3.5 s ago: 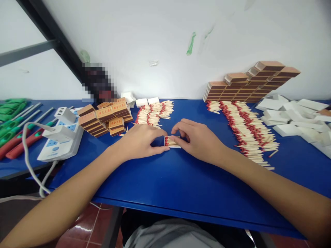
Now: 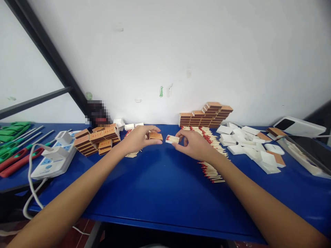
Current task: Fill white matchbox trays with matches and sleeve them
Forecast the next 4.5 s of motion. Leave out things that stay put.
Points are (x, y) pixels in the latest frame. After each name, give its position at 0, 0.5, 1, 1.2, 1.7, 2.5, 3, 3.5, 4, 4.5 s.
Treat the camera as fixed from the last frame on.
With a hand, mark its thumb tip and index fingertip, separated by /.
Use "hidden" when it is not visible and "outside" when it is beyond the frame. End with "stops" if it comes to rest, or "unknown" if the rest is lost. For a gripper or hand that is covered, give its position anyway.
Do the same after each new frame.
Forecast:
orange matchbox sleeve: (156, 136) (154, 143) (156, 144) (155, 144) (155, 144) (157, 142) (148, 139) (89, 122) (93, 119) (99, 129)
left hand: (162, 142)/(161, 133) (154, 148)/(156, 137) (154, 150)/(155, 138) (155, 151)/(156, 139) (156, 153)/(155, 138) (158, 150)/(156, 137) (149, 147)/(150, 135) (89, 126)/(88, 119) (97, 123)/(92, 118) (101, 132)/(102, 131)
right hand: (173, 144)/(176, 141) (170, 149)/(168, 143) (168, 148)/(167, 142) (169, 147)/(167, 140) (170, 145)/(169, 139) (160, 151)/(161, 134) (162, 152)/(160, 133) (161, 152)/(159, 138) (161, 152)/(159, 143) (161, 151)/(160, 143)

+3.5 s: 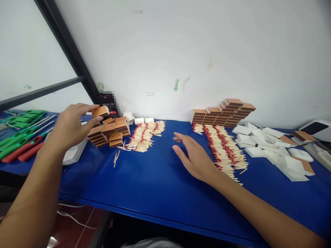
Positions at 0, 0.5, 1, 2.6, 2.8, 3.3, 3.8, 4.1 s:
orange matchbox sleeve: (101, 112) (104, 109) (108, 120) hidden (108, 123) (105, 120) (107, 116) (108, 114)
left hand: (102, 116)/(100, 108) (108, 114)/(104, 108) (112, 123)/(112, 122) unknown
right hand: (175, 147)/(173, 133) (174, 148)/(172, 138) (174, 147)/(172, 138) (174, 148)/(170, 146) (175, 148)/(170, 147) (174, 149)/(171, 148) stops

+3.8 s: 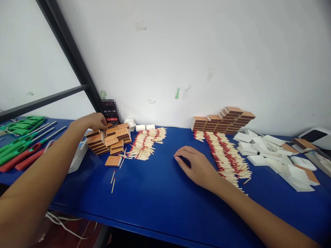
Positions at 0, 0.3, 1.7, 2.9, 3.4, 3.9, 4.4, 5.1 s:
orange matchbox sleeve: (109, 123) (110, 121) (118, 113) (189, 126) stops
pair of orange matchboxes: hidden hidden hidden (123, 132) (123, 132) (124, 131) (155, 126) (191, 120)

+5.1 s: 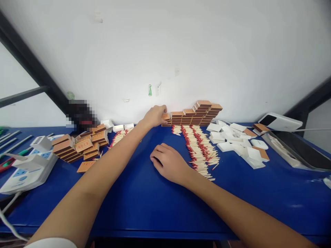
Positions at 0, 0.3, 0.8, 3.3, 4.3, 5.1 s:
pair of orange matchboxes: (99, 136) (99, 136) (99, 136) (99, 136) (157, 125) (158, 125)
left hand: (166, 123)/(166, 115) (167, 124)/(167, 113) (167, 122)/(166, 115) (107, 143)/(100, 137) (156, 131)/(157, 122) (155, 127)/(160, 122)

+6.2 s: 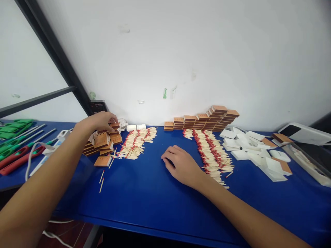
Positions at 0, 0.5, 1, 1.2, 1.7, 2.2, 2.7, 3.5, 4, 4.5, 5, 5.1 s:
pair of orange matchboxes: (115, 127) (115, 128) (150, 113) (165, 118) (169, 121) stops
orange matchbox: (101, 140) (101, 140) (101, 140) (101, 140) (101, 140) (101, 140) (101, 140) (101, 140) (101, 140) (102, 141) (126, 125) (139, 119)
left hand: (113, 133)/(117, 125) (113, 134)/(116, 126) (148, 120)/(150, 112) (162, 124)/(166, 118) (165, 125)/(168, 119) (168, 125)/(168, 117) (160, 122)/(158, 117) (119, 136)/(117, 133) (104, 136)/(105, 133) (105, 146)/(108, 138) (131, 133)/(127, 124) (142, 128)/(140, 121)

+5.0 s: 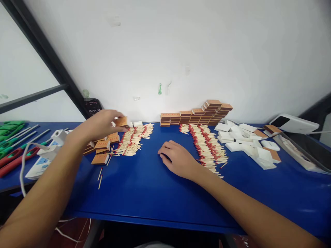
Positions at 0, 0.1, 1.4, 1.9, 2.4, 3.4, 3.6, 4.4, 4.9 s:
orange matchbox: (121, 122) (134, 116) (176, 110) stops
orange matchbox: (102, 144) (102, 144) (102, 144) (102, 144) (102, 144) (146, 115) (153, 110) (166, 111) (166, 110)
left hand: (126, 130)/(123, 121) (138, 125)/(135, 118) (178, 114)/(177, 107) (113, 144)/(116, 138) (107, 149)/(103, 146) unknown

